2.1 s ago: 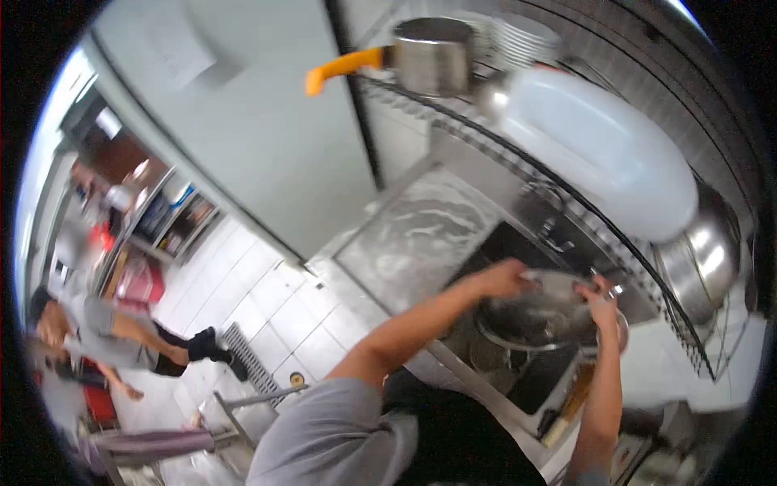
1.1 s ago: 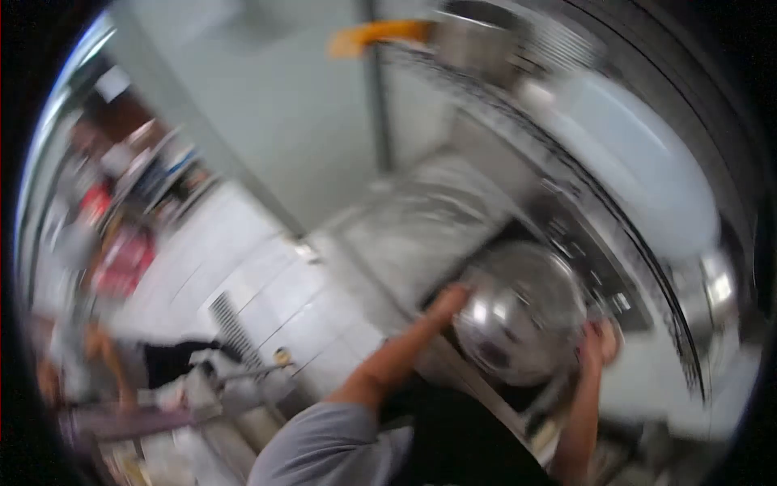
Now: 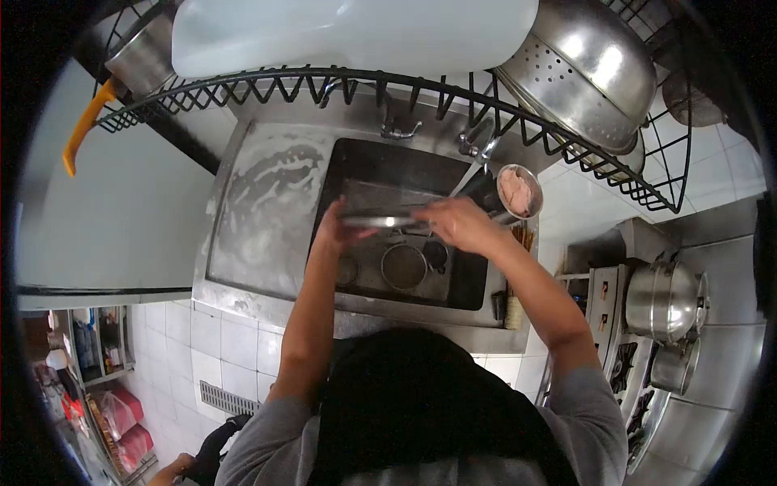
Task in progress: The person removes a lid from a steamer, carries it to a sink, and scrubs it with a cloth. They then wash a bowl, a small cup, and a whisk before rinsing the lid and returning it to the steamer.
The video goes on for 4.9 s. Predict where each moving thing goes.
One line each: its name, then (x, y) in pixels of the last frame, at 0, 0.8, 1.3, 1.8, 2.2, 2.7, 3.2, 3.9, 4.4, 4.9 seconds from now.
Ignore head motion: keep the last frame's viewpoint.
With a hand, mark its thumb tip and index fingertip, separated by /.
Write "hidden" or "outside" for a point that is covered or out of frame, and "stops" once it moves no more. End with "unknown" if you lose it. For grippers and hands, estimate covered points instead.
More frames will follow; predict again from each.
flat steel pot lid with strap handle: (386, 221) (456, 223) (384, 211) (406, 244) (434, 224) (410, 226) (439, 225) (410, 207) (394, 229) (452, 222)
left hand: (344, 196)/(361, 200) (390, 186)/(391, 202) (329, 188)/(336, 209) (339, 246)/(337, 249) (407, 255)/(402, 238) (391, 227)/(394, 218) (438, 192)/(437, 193) (399, 196)/(404, 194) (338, 255)/(349, 249) (413, 199)/(419, 210)
right hand: (433, 225)/(421, 210) (516, 259)/(525, 234) (442, 220)/(439, 219) (469, 224)/(466, 230) (468, 200)/(468, 196) (447, 166)/(433, 171) (475, 190)/(457, 182) (447, 219)/(442, 199) (459, 204)/(461, 207) (492, 215)/(493, 211)

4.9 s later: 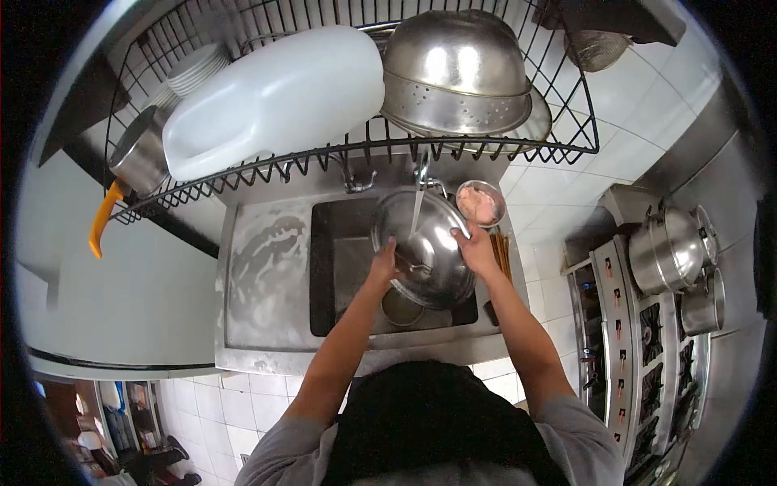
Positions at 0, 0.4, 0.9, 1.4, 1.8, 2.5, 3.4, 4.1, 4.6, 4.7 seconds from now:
flat steel pot lid with strap handle: (424, 249) (403, 270) (410, 245) (369, 248) (344, 274) (452, 338) (608, 342) (686, 332) (724, 312) (724, 310)
left hand: (386, 240)/(396, 248) (339, 264)/(366, 260) (352, 270)/(359, 264) (327, 267)/(325, 250) (290, 301)/(295, 280) (395, 397)/(422, 395) (605, 322)/(597, 325) (696, 330)/(696, 321) (732, 307)/(733, 299) (731, 304)/(731, 296)
right hand: (453, 231)/(454, 228) (432, 290)/(419, 280) (476, 260)/(481, 235) (421, 253)/(418, 258) (408, 258)/(384, 267) (505, 352)/(504, 326) (632, 376)/(642, 357) (523, 485)/outside (601, 465)/(601, 467) (585, 470)/(583, 473)

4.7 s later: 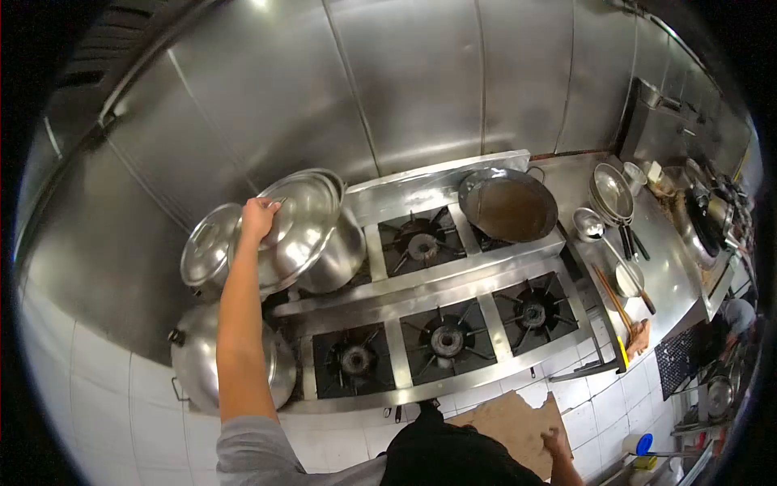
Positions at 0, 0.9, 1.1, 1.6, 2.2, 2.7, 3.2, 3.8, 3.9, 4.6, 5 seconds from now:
flat steel pot lid with strap handle: (289, 228) (296, 214) (289, 212) (289, 212) (289, 212) (289, 212) (289, 212) hidden hidden hidden hidden
left hand: (277, 204)/(268, 202) (297, 189)/(286, 192) (315, 197)/(293, 189) (337, 223)/(325, 208) (414, 484)/outside outside unknown
right hand: (542, 431)/(549, 422) (528, 423)/(531, 421) (526, 400)/(525, 402) (546, 387)/(544, 394) (504, 386)/(506, 388) (403, 476)/(403, 474) outside outside outside outside outside

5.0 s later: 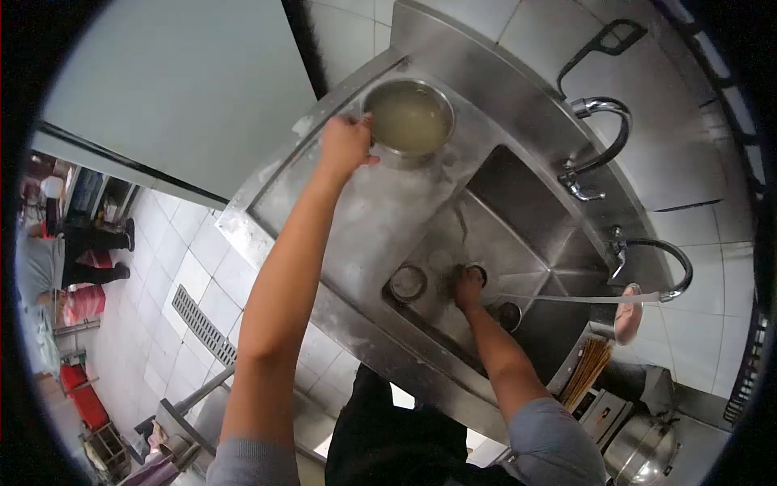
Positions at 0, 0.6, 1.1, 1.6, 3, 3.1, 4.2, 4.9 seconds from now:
white plastic scoop: hidden hidden (498, 174) (436, 92) (466, 81) stops
small clear cup: (407, 283) (412, 270) (437, 280) (360, 270) hidden hidden hidden hidden
small steel cup: (507, 316) (507, 316) (507, 316) (507, 316) (490, 310) (490, 308) (379, 113) (379, 113)
left hand: (370, 122)/(367, 136) (433, 285)/(430, 281) (444, 279)/(440, 274) (332, 259)/(329, 267) (357, 254)/(346, 221) (362, 232)/(346, 198) (394, 222)/(403, 230) (587, 254)/(585, 259)
right hand: (459, 281)/(460, 270) (458, 264)/(474, 261) (485, 208)/(485, 202) (455, 127)/(462, 125) (498, 318)/(503, 315) (499, 314)/(503, 310) (520, 217)/(508, 209) (516, 356)/(519, 346)

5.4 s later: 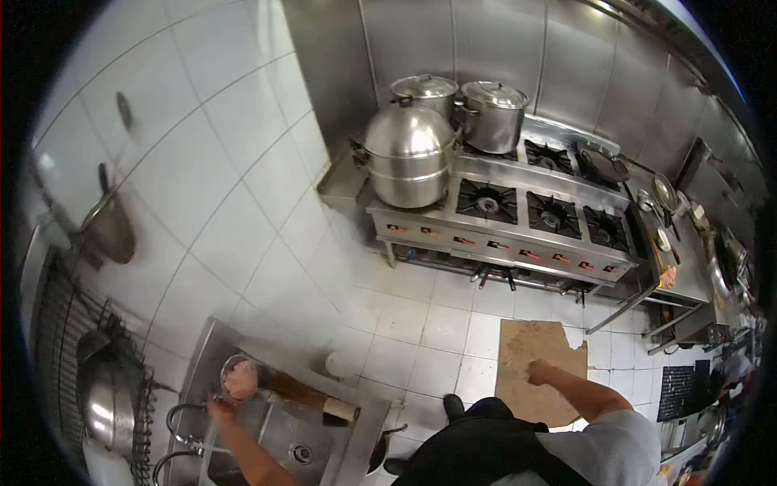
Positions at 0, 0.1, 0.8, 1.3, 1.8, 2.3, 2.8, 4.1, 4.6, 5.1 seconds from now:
domed steel steamer lid with black knob: (409, 131) (409, 131) (409, 131) (405, 134) (376, 110) (291, 338) outside (281, 450) (281, 443) (278, 456)
left hand: (204, 389)/(219, 389) (198, 389)/(215, 389) (289, 306)/(286, 306) (350, 307)/(347, 310) (374, 334)/(372, 335) (386, 478)/(383, 464) outside (246, 464)/(240, 460) (243, 421)/(243, 424) (242, 439)/(247, 446)
right hand: (527, 384)/(528, 381) (554, 378)/(555, 375) (441, 143)/(439, 138) (404, 103)/(400, 98) (373, 71)/(370, 68) (249, 272)/(238, 269) (246, 476)/(236, 477) (226, 407)/(234, 397) (258, 386)/(257, 379) (239, 336)/(239, 338)

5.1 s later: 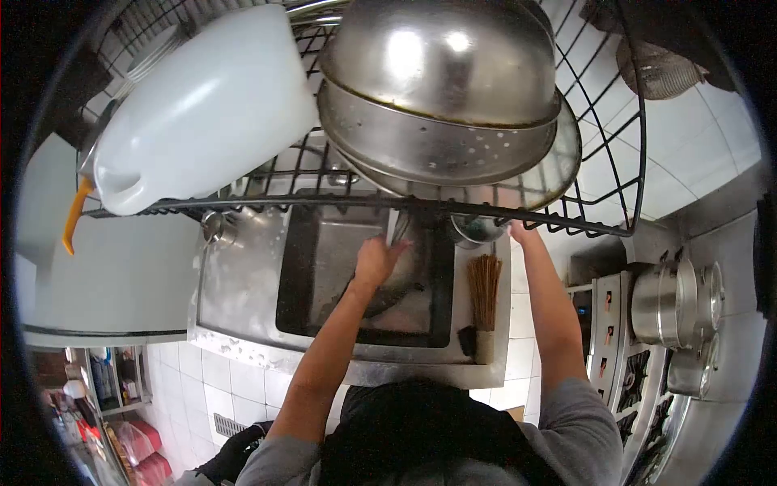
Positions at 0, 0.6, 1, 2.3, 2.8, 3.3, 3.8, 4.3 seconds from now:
domed steel steamer lid with black knob: (382, 277) (358, 291) (363, 285) (348, 283) (365, 282) (369, 281) (351, 276) (347, 281)
pink scrubbing cloth: hidden (342, 245) (357, 221) (341, 226) (370, 214) (380, 219) (370, 238) (360, 260)
left hand: (401, 243)/(388, 247) (324, 252)/(331, 259) (336, 264)/(339, 272) (306, 263)/(312, 275) (332, 271)/(333, 284) (325, 276)/(330, 282) (324, 243)/(324, 236) (333, 242)/(329, 237)
right hand: (516, 199)/(509, 197) (339, 257)/(334, 236) (344, 235)/(347, 223) (340, 234)/(345, 239) (352, 219)/(354, 221) (365, 224)/(370, 226) (371, 261)/(378, 251) (353, 251)/(361, 235)

